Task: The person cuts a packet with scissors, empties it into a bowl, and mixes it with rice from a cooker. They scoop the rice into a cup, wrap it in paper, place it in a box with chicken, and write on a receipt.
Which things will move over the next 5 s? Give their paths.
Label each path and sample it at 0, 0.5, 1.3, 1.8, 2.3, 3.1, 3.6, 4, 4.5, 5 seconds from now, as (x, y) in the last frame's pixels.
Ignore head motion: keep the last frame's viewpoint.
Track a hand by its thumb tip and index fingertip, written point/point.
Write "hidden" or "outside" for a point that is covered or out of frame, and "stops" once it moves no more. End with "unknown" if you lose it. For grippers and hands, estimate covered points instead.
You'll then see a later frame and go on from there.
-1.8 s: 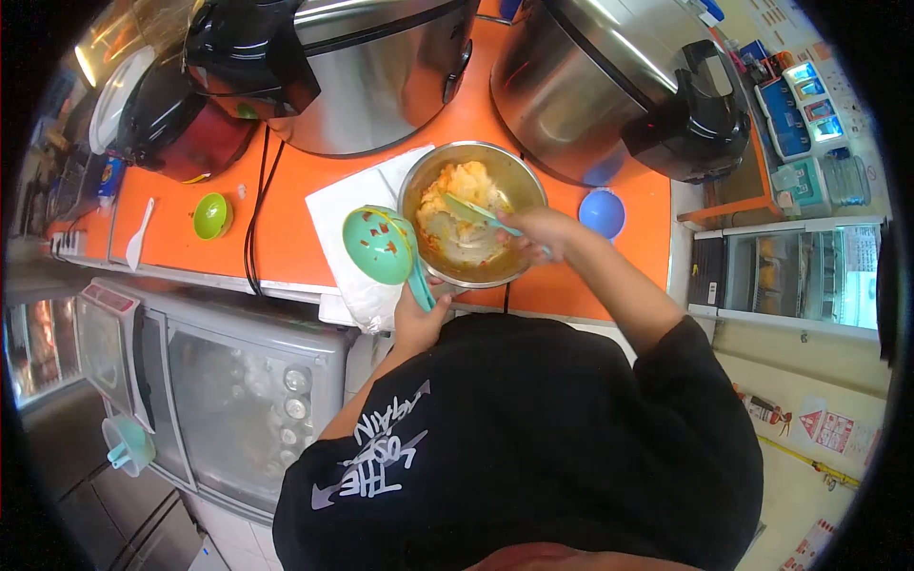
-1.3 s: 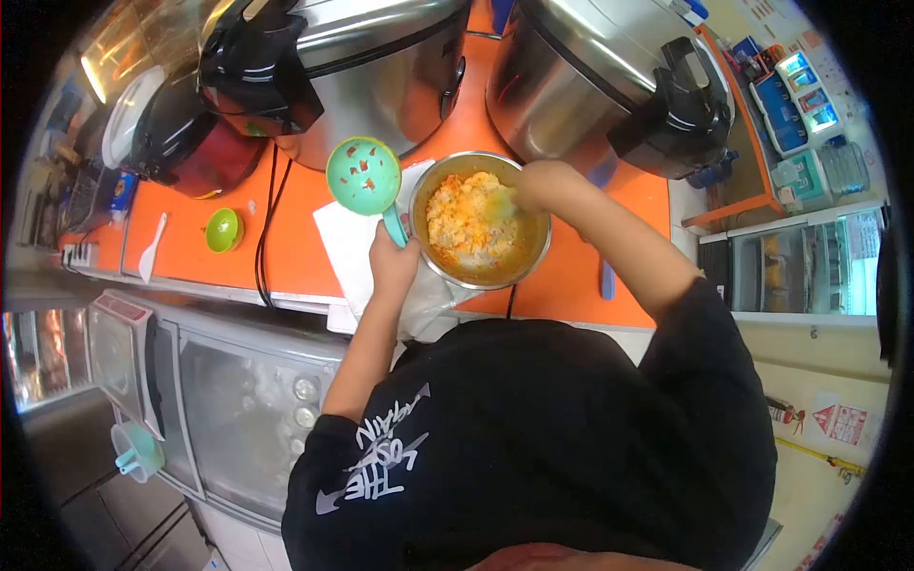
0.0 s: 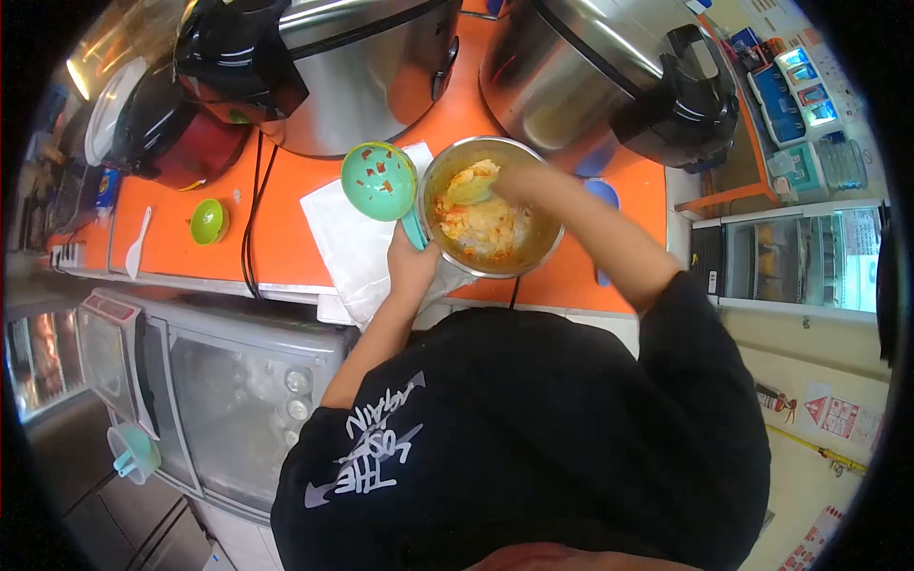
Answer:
steel mixing bowl: (493, 207) (499, 204) (491, 209) (489, 202) (413, 265) (527, 218) stops
teal measuring scoop: (381, 184) (431, 203) (378, 218) (377, 214) (263, 292) (384, 185) (485, 185) (522, 214) (475, 190) (462, 190)
green rice paddle: (478, 187) (486, 218) (486, 176) (484, 190) (461, 249) (518, 219) (584, 219) (541, 212) (544, 185) (509, 172)
portion of orange seasoned rice: (480, 217) (491, 189) (489, 224) (482, 220) (420, 282) (519, 232) (542, 225) (530, 222) (474, 188) (463, 187)
left hand: (435, 239)/(419, 220) (468, 259)/(451, 228) (448, 267)/(431, 249) (451, 259)/(432, 246) (354, 317)/(333, 304) (473, 237)/(454, 224) (466, 253)/(451, 252) (518, 265)/(512, 269) (501, 264)/(491, 257) (496, 262)/(485, 251)
right hand: (507, 201)/(514, 196) (490, 213)/(493, 230) (508, 198)/(512, 206) (514, 209)/(517, 206) (503, 265)/(501, 265) (548, 230)/(546, 223) (606, 225)/(606, 219) (566, 259)/(562, 248) (575, 206)/(572, 204) (540, 210)/(539, 209)

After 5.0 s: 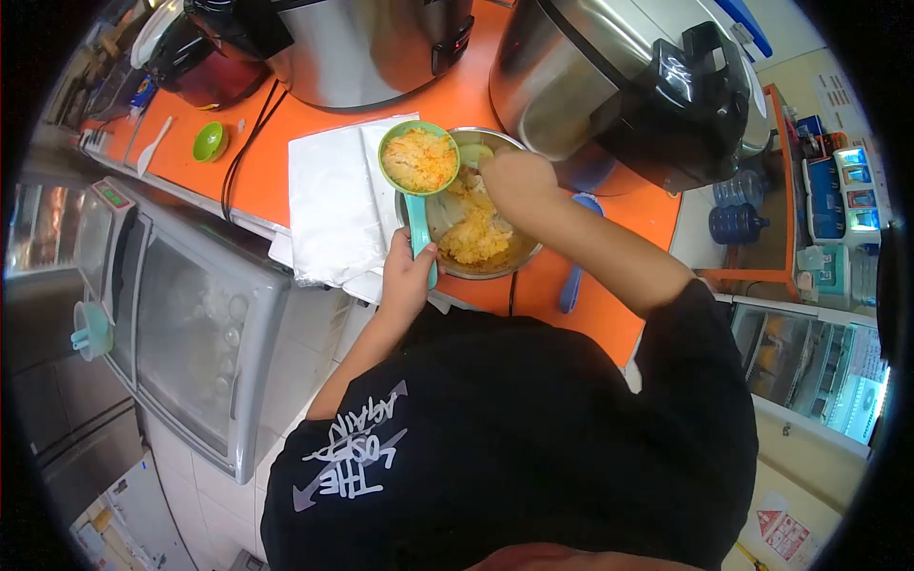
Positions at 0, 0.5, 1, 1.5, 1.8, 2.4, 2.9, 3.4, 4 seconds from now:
steel mixing bowl: (474, 204) (482, 210) (494, 211) (488, 213) (488, 213) (488, 213) (486, 212) (478, 210) (475, 208)
teal measuring scoop: (418, 161) (409, 156) (419, 150) (479, 208) (467, 201) (455, 200) (432, 194) (395, 175) (400, 172)
green rice paddle: (477, 157) (507, 225) (512, 233) (498, 203) (512, 191) (492, 207) (518, 204) (502, 204) (484, 203)
portion of orange seasoned rice: (420, 158) (409, 154) (419, 148) (474, 201) (471, 196) (457, 196) (434, 188) (397, 169) (403, 167)
left hand: (432, 244)/(427, 231) (426, 245)/(423, 231) (433, 243)/(426, 232) (468, 262)/(464, 268) (458, 272)/(451, 272) (440, 272)/(435, 266) (440, 275)/(434, 265) (420, 254)/(417, 241) (425, 252)/(422, 240)
right hand: (499, 204)/(502, 204) (522, 208)/(534, 203) (532, 231)/(535, 227) (526, 245)/(524, 230) (524, 238)/(525, 232) (524, 235)/(525, 225) (536, 224)/(535, 217) (499, 232)/(501, 230) (511, 234)/(511, 232)

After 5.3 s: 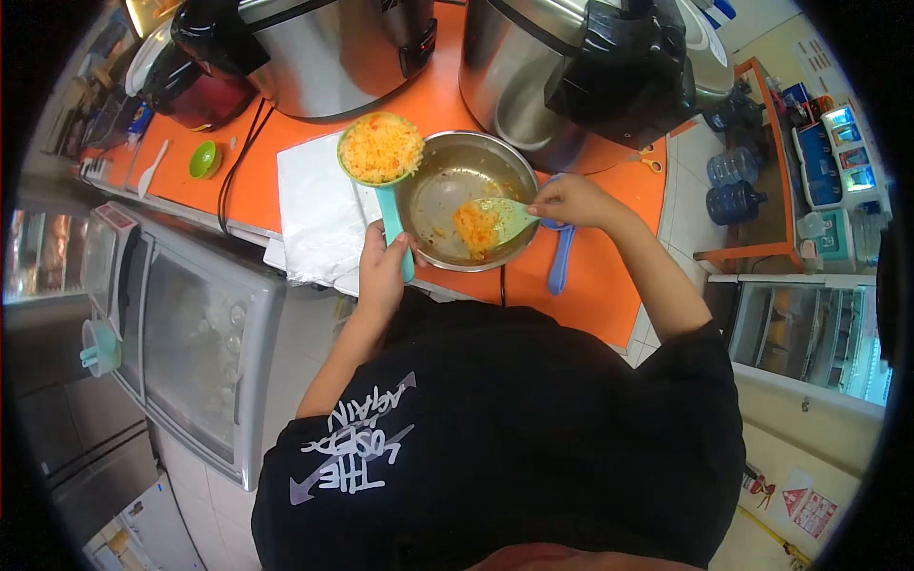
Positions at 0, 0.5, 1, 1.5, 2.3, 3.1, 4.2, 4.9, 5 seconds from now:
teal measuring scoop: (380, 154) (447, 187) (440, 195) (434, 189) (390, 169) (394, 169) (444, 178) (451, 191) (457, 191)
green rice paddle: (508, 217) (470, 176) (443, 186) (500, 161) (460, 211) (481, 222) (480, 163) (465, 182) (452, 171)
portion of orange seasoned rice: (381, 148) (444, 182) (438, 192) (438, 183) (391, 163) (393, 164) (445, 172) (454, 190) (462, 193)
left hand: (404, 234)/(403, 225) (442, 258)/(438, 255) (442, 270)/(437, 264) (424, 260)/(421, 255) (412, 246)/(410, 237) (416, 245)/(414, 233) (436, 251)/(435, 248) (433, 262)/(431, 257) (435, 263)/(433, 258)
right hand: (532, 214)/(540, 213) (513, 229)/(509, 202) (485, 244)/(475, 217) (522, 194)/(520, 185) (482, 218)/(484, 216) (487, 198)/(487, 186) (529, 208)/(522, 192) (518, 222)/(507, 198) (518, 218)/(505, 195)

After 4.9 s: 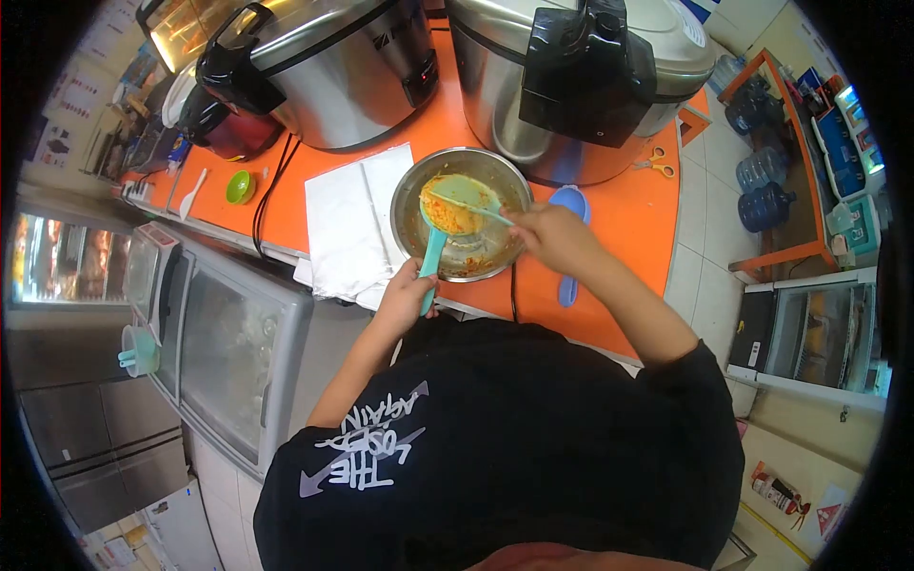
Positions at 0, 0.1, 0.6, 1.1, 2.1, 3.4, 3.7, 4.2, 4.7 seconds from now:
teal measuring scoop: (450, 208) (456, 208) (422, 181) (412, 203) (550, 216) (372, 258) (372, 236) (377, 221) (356, 242)
green rice paddle: (468, 200) (456, 191) (458, 171) (476, 191) (454, 214) stops
white wrapping paper sheet: (357, 223) (357, 223) (357, 223) (357, 223) (357, 223) (347, 216) (333, 224) (270, 297) (178, 253)
portion of orange seasoned rice: (453, 207) (460, 209) (422, 177) (413, 199) (551, 211) (373, 254) (374, 231) (380, 215) (360, 236)
left hand: (435, 275)/(435, 271) (437, 275)/(437, 271) (453, 253)/(445, 257) (421, 274)/(423, 270) (362, 284)/(357, 271) (353, 290)/(352, 287) (325, 307)/(327, 302) (218, 333)/(218, 327) (122, 231)/(122, 234)
right hand: (509, 232)/(499, 210) (508, 228)/(496, 208) (478, 223)/(474, 202) (496, 210)/(490, 192) (550, 224)/(538, 223) (385, 242)/(372, 243) (383, 233)/(373, 228) (385, 222)/(376, 217) (364, 234)/(352, 233)

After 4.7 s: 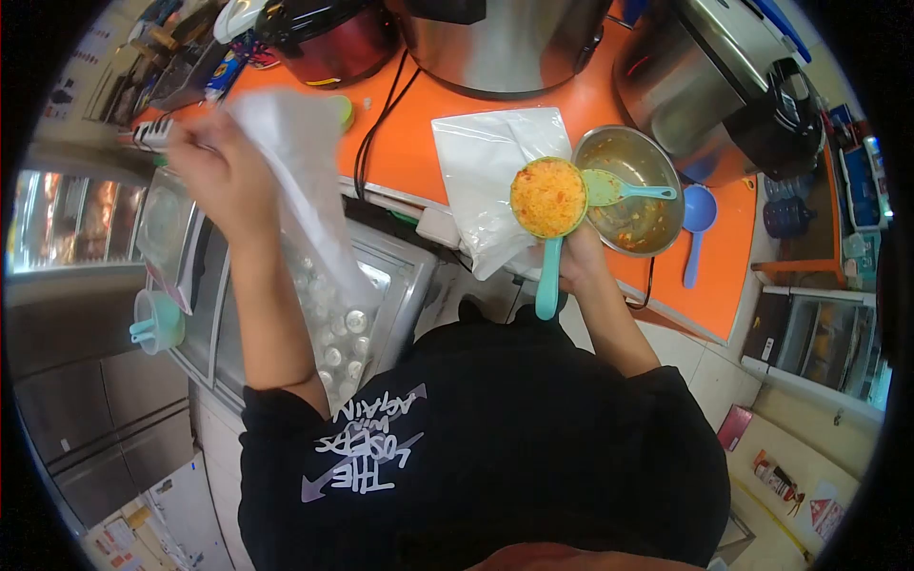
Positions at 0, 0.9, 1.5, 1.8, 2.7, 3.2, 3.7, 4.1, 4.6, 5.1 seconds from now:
teal measuring scoop: (548, 201) (594, 232) (626, 240) (582, 218) (476, 174) (628, 179) (612, 179) stops
white wrapping paper sheet: (297, 178) (473, 183) (470, 196) (468, 190) (481, 197) (481, 197) (475, 177) (473, 180) (473, 203) (476, 198)
portion of orange seasoned rice: (548, 196) (597, 226) (629, 236) (583, 213) (472, 184) (474, 179) (474, 179) (474, 179) (474, 179) (471, 186)
left hand: (221, 115)/(207, 127) (479, 230)/(477, 218) (487, 228)/(500, 195) (469, 246)/(499, 223) (446, 275)/(453, 246) (437, 256)/(443, 239) (411, 200)/(407, 205) (424, 173)/(418, 164) (425, 225)/(428, 218) (453, 217)/(469, 183)
right hand: (565, 195)/(545, 191) (618, 221)/(593, 209) (644, 232)/(619, 221) (602, 215)/(583, 213) (475, 170)/(476, 158) (615, 178)/(623, 151) (526, 206)/(532, 212) (513, 181)/(522, 181) (496, 143)/(494, 130) (490, 155)/(488, 148)

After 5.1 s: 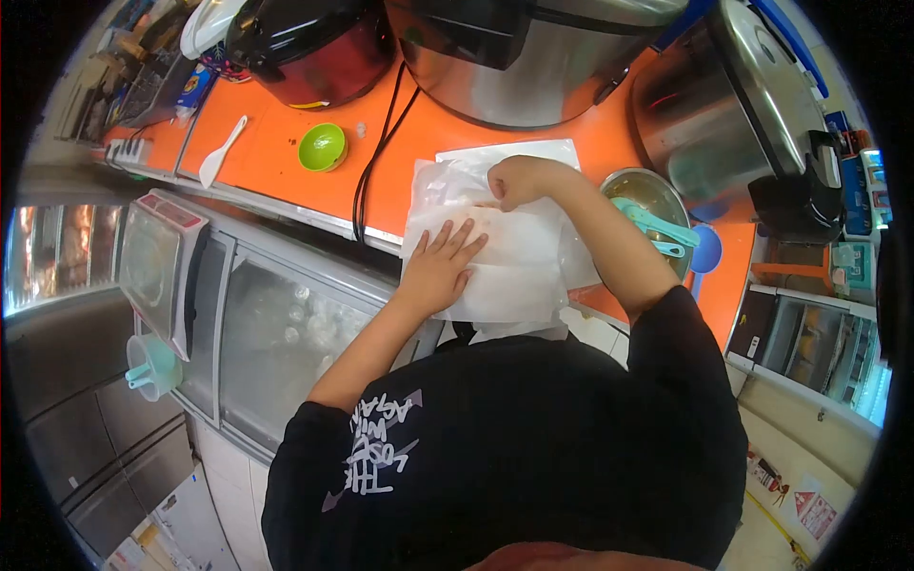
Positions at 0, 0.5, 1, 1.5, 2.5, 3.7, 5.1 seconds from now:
white wrapping paper sheet: (486, 243) (480, 253) (477, 254) (478, 231) (521, 243) (673, 386) (744, 213)
left hand: (467, 274)/(484, 238) (443, 255)/(450, 229) (441, 254)/(446, 237) (448, 224)/(449, 214) (509, 262)/(505, 237) (565, 250)/(557, 215) (819, 217)/(812, 221)
right hand: (505, 204)/(501, 193) (484, 242)/(470, 218) (513, 258)/(508, 240) (513, 232)/(513, 222) (570, 226)/(510, 220) (707, 386)/(688, 373) (791, 284)/(788, 288)

